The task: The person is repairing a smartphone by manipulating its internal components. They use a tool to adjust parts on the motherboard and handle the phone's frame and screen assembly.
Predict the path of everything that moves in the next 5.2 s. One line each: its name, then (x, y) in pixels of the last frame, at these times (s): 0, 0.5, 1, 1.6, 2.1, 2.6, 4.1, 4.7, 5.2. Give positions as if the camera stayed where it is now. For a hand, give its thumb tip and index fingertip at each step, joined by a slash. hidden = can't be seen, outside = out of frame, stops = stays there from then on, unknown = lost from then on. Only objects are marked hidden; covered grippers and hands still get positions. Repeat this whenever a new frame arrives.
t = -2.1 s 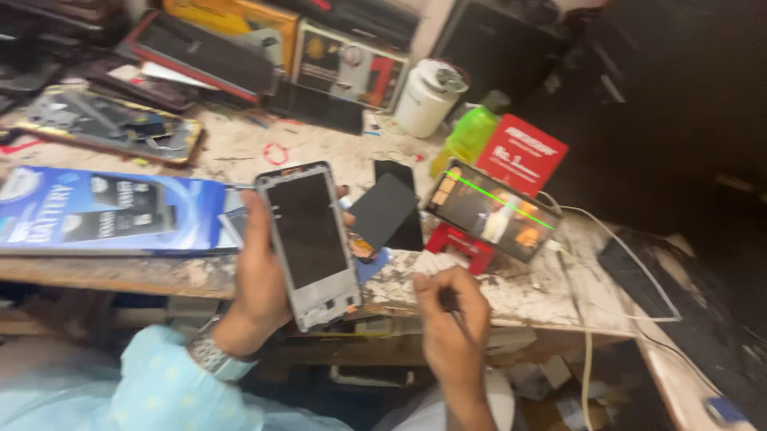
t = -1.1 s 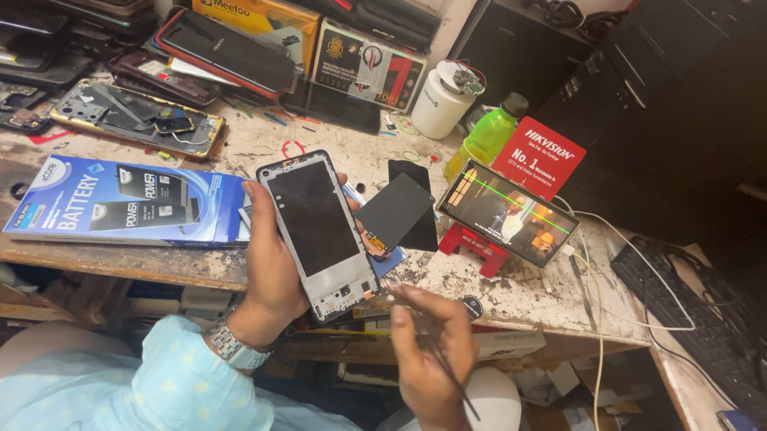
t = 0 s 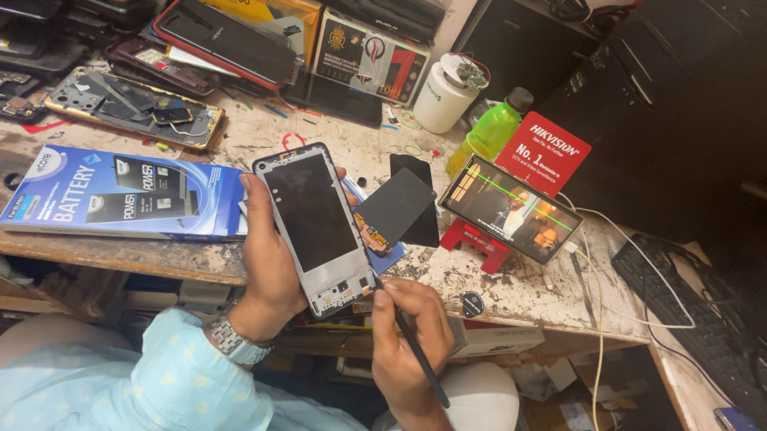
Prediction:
black tweezers: (410, 339) (406, 341) (408, 350) (400, 333) (390, 321) (429, 324) (434, 307) (393, 277) (391, 284)
left hand: (246, 174)/(337, 171) (249, 174)/(340, 174) (245, 175)/(337, 174) (250, 176)/(341, 175) (253, 176)/(341, 176) (256, 175)/(347, 176) (263, 179)/(349, 181) (255, 184)/(346, 183) (254, 189)/(341, 187)
right hand: (382, 296)/(392, 293) (376, 287)/(387, 288) (382, 298)/(390, 299) (373, 285)/(383, 284) (364, 276)/(378, 273) (404, 278)/(401, 264) (415, 270)/(421, 266) (365, 245)/(364, 249) (362, 253)/(359, 253)

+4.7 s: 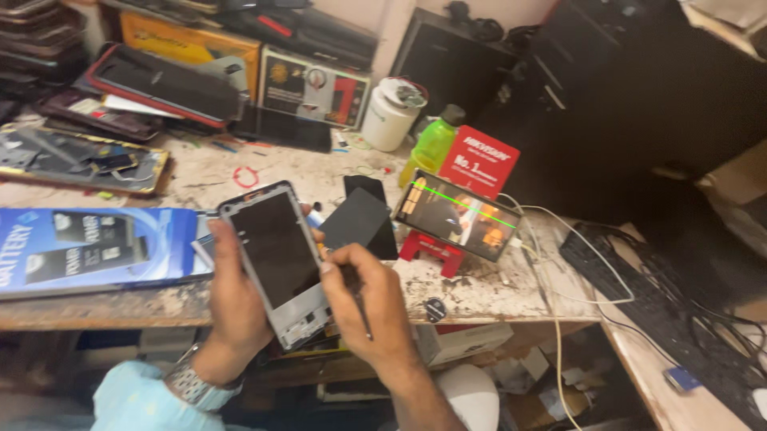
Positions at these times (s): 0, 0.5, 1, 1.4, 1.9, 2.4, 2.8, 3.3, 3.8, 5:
black tweezers: (356, 293) (354, 300) (354, 295) (354, 292) (379, 308) (379, 315) (374, 310) (369, 310) (376, 304) (383, 311)
right hand: (325, 267)/(325, 270) (323, 275)/(321, 276) (321, 262)/(323, 279) (319, 250)/(324, 282) (339, 290)/(329, 270) (336, 297)/(324, 272) (332, 276)/(323, 271) (328, 272)/(323, 276) (329, 265)/(323, 273) (364, 289)/(368, 282)

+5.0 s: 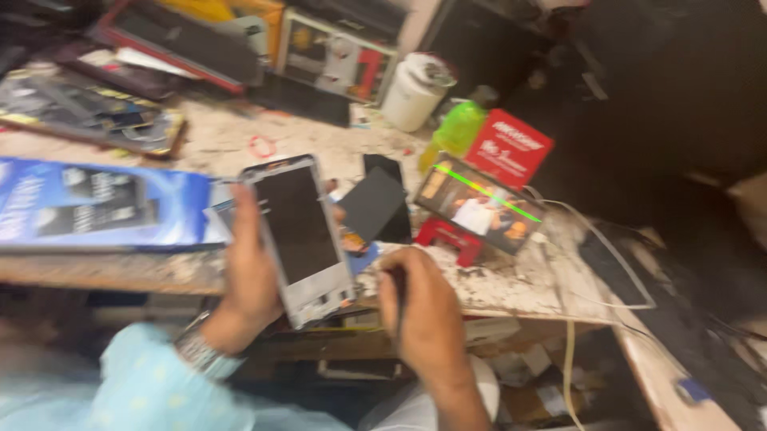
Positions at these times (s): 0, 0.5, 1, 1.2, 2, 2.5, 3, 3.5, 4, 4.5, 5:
smartphone frame without screen: (298, 239) (302, 241) (297, 242) (299, 242) (294, 233) (286, 238) (288, 235) (291, 232) (294, 232) (349, 331) (281, 236)
black tweezers: (399, 297) (382, 287) (391, 290) (385, 291) (400, 327) (404, 315) (388, 324) (425, 317) (421, 309) (421, 288) (420, 270)
left hand: (236, 185)/(328, 185) (237, 188)/(328, 187) (237, 193)/(321, 193) (236, 192)/(324, 188) (216, 182)/(317, 176) (213, 183)/(309, 179) (211, 188)/(311, 179) (213, 184)/(313, 176) (217, 187)/(315, 178) (150, 236)/(299, 206) (197, 185)/(306, 183)
right hand: (380, 273)/(385, 266) (347, 254)/(344, 267) (343, 260)/(344, 269) (347, 254)/(353, 262) (362, 289)/(357, 283) (349, 273)/(347, 293) (367, 271)/(371, 276) (405, 267)/(407, 284) (406, 271)/(402, 259) (429, 260)/(424, 244) (414, 271)/(435, 293)

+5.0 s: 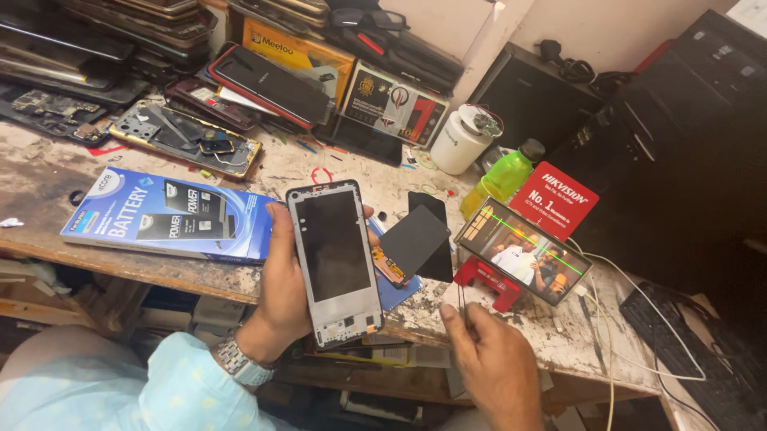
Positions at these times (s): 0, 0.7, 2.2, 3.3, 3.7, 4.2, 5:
smartphone frame without screen: (334, 263) (264, 279) (257, 284) (322, 381) (324, 391) (335, 392) (330, 393)
black tweezers: (463, 309) (458, 293) hidden (450, 297) stops
left hand: (271, 211)/(361, 217) (168, 230)/(290, 215) (175, 227)/(290, 224) (330, 353)/(322, 274) (339, 363)/(347, 334) (361, 363)/(365, 353) (355, 351)/(359, 352)
right hand: (450, 311)/(468, 336) (452, 304)/(482, 331) (373, 238)/(379, 231) (408, 327)/(418, 314) (377, 354)/(391, 349) (377, 356)/(396, 355) (378, 364)/(391, 345)

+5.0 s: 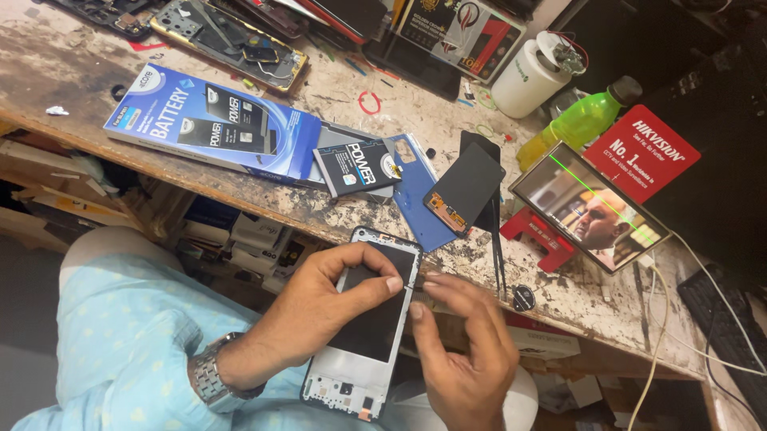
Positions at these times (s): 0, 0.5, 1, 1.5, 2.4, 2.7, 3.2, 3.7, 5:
smartphone frame without screen: (363, 323) (364, 327) (364, 329) (365, 369) (350, 388) (349, 391) stops
left hand: (393, 286)/(396, 288) (395, 293)/(398, 293) (398, 301)/(403, 290) (388, 330)/(385, 247) (379, 343)/(389, 294) (379, 343)/(391, 300) (374, 331)/(387, 313) (372, 322)/(385, 323) (378, 313)/(385, 316)
right hand: (416, 303)/(432, 287) (416, 300)/(423, 291) (419, 303)/(425, 296) (415, 298)/(421, 290) (403, 318)/(408, 312) (402, 318)/(407, 313) (396, 323)/(399, 316) (391, 326)/(398, 318) (394, 316)/(397, 306)

